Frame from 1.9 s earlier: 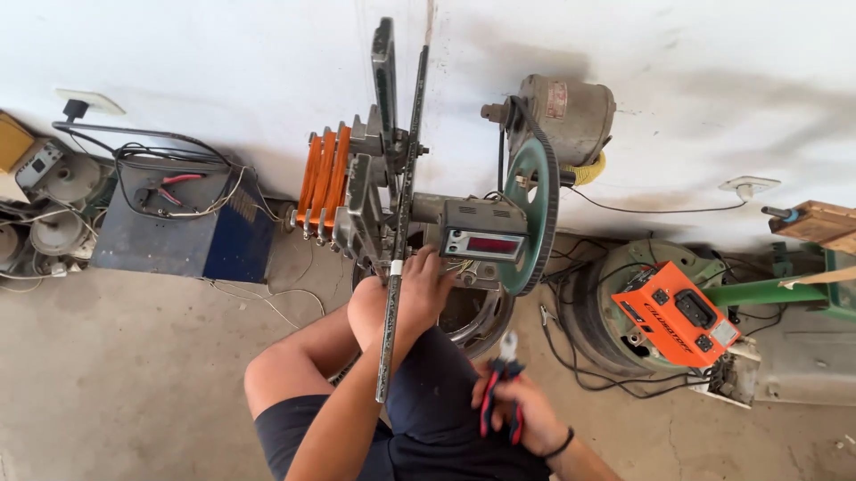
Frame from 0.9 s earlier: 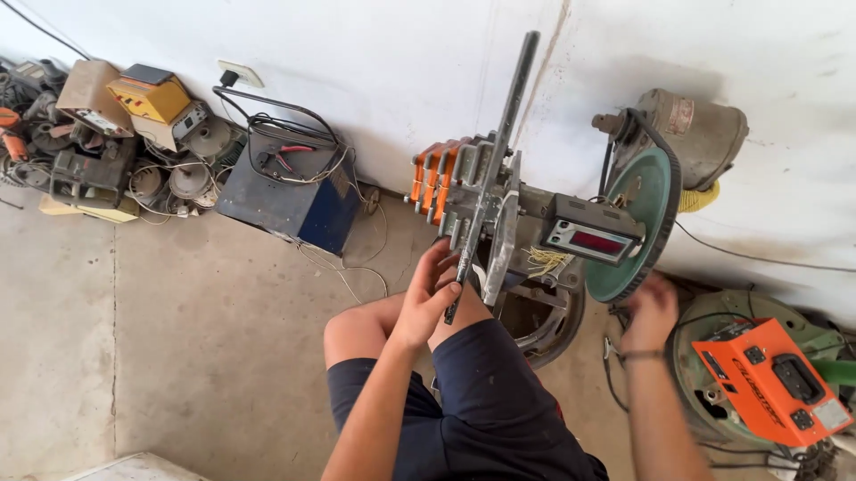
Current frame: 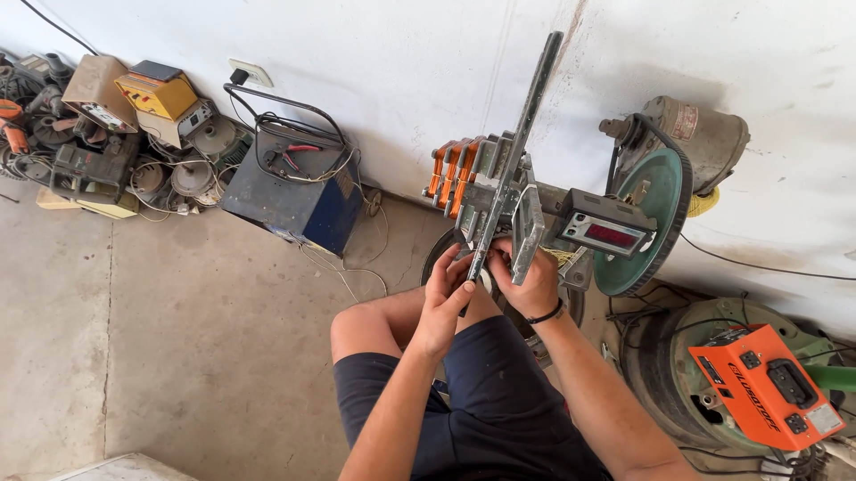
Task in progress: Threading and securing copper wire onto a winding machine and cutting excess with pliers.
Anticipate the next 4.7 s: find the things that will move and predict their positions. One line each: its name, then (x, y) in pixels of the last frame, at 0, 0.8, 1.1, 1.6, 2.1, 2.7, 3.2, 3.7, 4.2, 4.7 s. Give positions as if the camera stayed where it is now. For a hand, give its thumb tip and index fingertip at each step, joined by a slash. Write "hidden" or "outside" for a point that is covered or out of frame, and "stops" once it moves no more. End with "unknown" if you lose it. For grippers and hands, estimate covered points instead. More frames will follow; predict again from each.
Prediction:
thin copper wire end: hidden (471, 262) (454, 303) (461, 313) (460, 309) (473, 185) (476, 180) (472, 183) (464, 175) (455, 179)
left hand: (471, 286)/(455, 245) (465, 252)/(468, 253) (443, 308)/(448, 303) (451, 360)/(454, 356) (459, 279)/(472, 260) (422, 194)/(444, 193) (446, 180)/(457, 174) (458, 176)/(464, 168) (462, 181)/(461, 179) (445, 201)/(456, 179)
right hand: (490, 248)/(490, 249) (493, 318)/(491, 322) (497, 345)/(496, 349) (457, 337)/(452, 340) (466, 345)/(471, 342) (503, 175)/(506, 184) (496, 187)/(505, 195) (485, 190)/(489, 205) (471, 175)/(480, 164) (494, 202)/(436, 162)

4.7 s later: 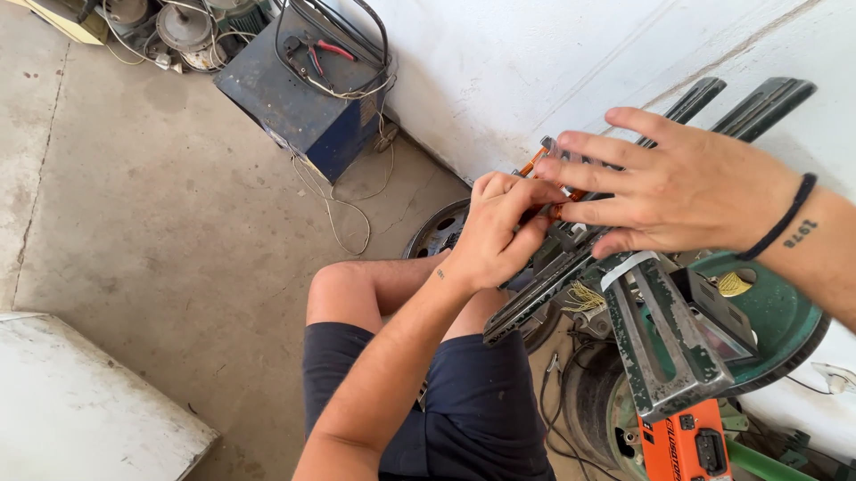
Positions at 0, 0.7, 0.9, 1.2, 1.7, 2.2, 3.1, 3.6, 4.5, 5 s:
metal winding arm with stepped coil former: (578, 244) (590, 238) (590, 241) (588, 241) (607, 218) (598, 227) (559, 219) stops
left hand: (531, 224)/(558, 205) (564, 216)/(571, 211) (559, 205)/(568, 211) (560, 206)/(562, 211) (584, 212)/(581, 202) (575, 239)/(576, 192) (527, 324)/(518, 284) (527, 326)/(518, 288) (522, 328)/(516, 292) (519, 328)/(513, 290)
right hand: (597, 255)/(550, 179) (607, 267)/(558, 207) (607, 267)/(560, 208) (615, 264)/(569, 208) (689, 275)/(683, 232) (562, 315)/(561, 294) (566, 263)/(559, 266) (548, 279)/(562, 267) (547, 286)/(561, 273) (584, 290)/(577, 305)

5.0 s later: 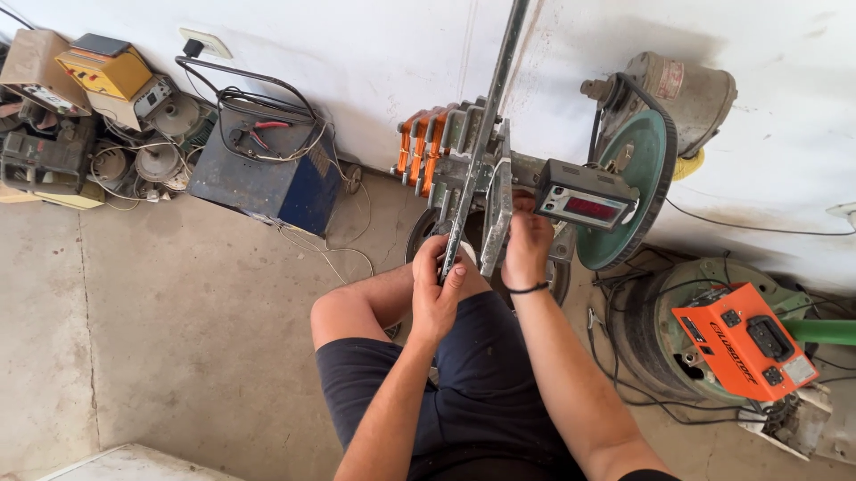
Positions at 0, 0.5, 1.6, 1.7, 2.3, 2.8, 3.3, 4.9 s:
left hand: (460, 265)/(446, 238) (460, 266)/(446, 238) (458, 268)/(445, 238) (459, 269)/(446, 240) (463, 274)/(447, 242) (455, 276)/(444, 240) (444, 296)/(437, 256) (370, 159)/(372, 158)
right hand: (516, 216)/(513, 231) (498, 232)/(503, 225) (468, 230)/(492, 222) (467, 223)/(481, 222) (504, 208)/(494, 209) (510, 167)/(488, 179) (492, 196)/(488, 191) (483, 344)/(472, 350)

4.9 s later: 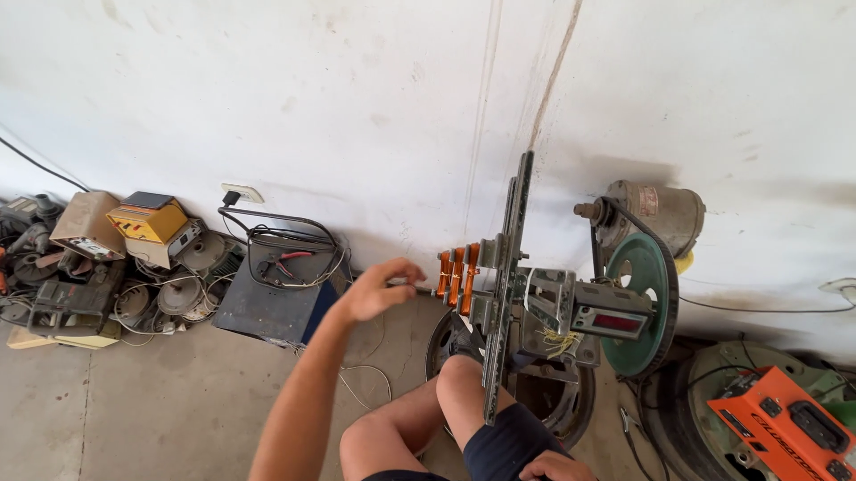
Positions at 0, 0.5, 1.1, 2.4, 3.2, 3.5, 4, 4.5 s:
thin copper wire end: (428, 285) (428, 310) (412, 322) (418, 245) (431, 275) (422, 281) (436, 288) (445, 284)
left hand: (410, 292)/(410, 291) (417, 312)/(404, 333) (396, 355)/(403, 348) (406, 218)/(407, 211) (421, 274)/(425, 257) (409, 275)/(383, 298) (428, 291)/(431, 268) (435, 302)/(425, 296)
right hand: (530, 464)/(520, 472) outside (532, 474)/(521, 477) stops

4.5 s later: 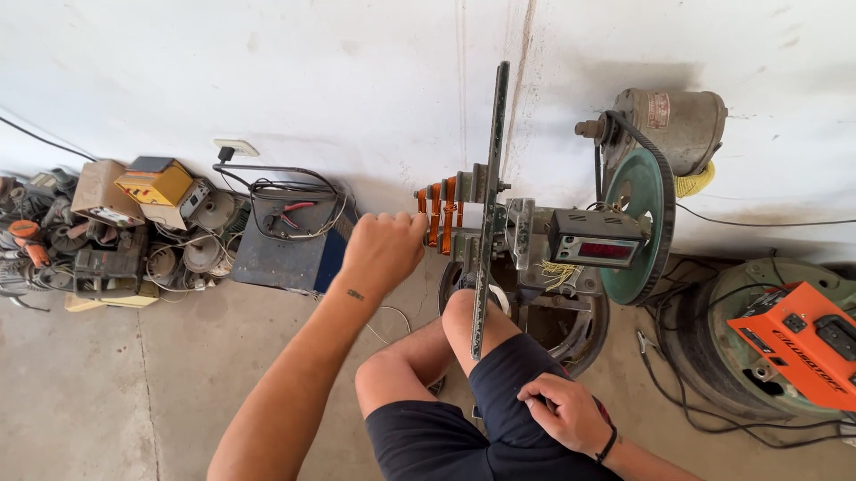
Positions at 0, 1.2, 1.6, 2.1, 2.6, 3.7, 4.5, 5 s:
left hand: (419, 244)/(408, 238) (382, 239)/(395, 244) (381, 240)/(395, 242) (379, 243)/(389, 244) (410, 233)/(397, 247) (415, 228)/(414, 230) (410, 228)/(404, 241) (406, 225)/(398, 243)

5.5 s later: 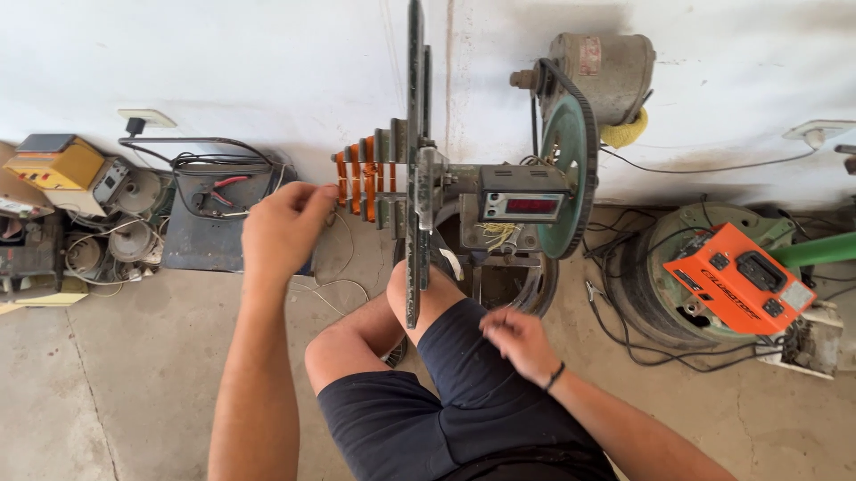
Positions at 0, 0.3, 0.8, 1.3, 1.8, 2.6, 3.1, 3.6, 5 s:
silver wrench: hidden hidden (543, 262) (539, 323) (482, 272) (466, 255) (463, 266) (467, 256) (472, 361)
left hand: (337, 192)/(329, 201) (363, 242)/(371, 238) (398, 266)/(418, 249) (445, 266)/(430, 249) (435, 252)/(428, 263) (434, 241)/(429, 253) (435, 233)/(432, 244) (430, 240)/(426, 256) (411, 264)/(437, 267)
right hand: (490, 332)/(482, 327) (513, 251)/(503, 256) (551, 263)/(547, 266) (540, 378)/(520, 352) (492, 284)/(479, 300) (472, 270)/(456, 294) (450, 295)/(444, 298) (454, 272)/(461, 264) (472, 363)/(485, 371)

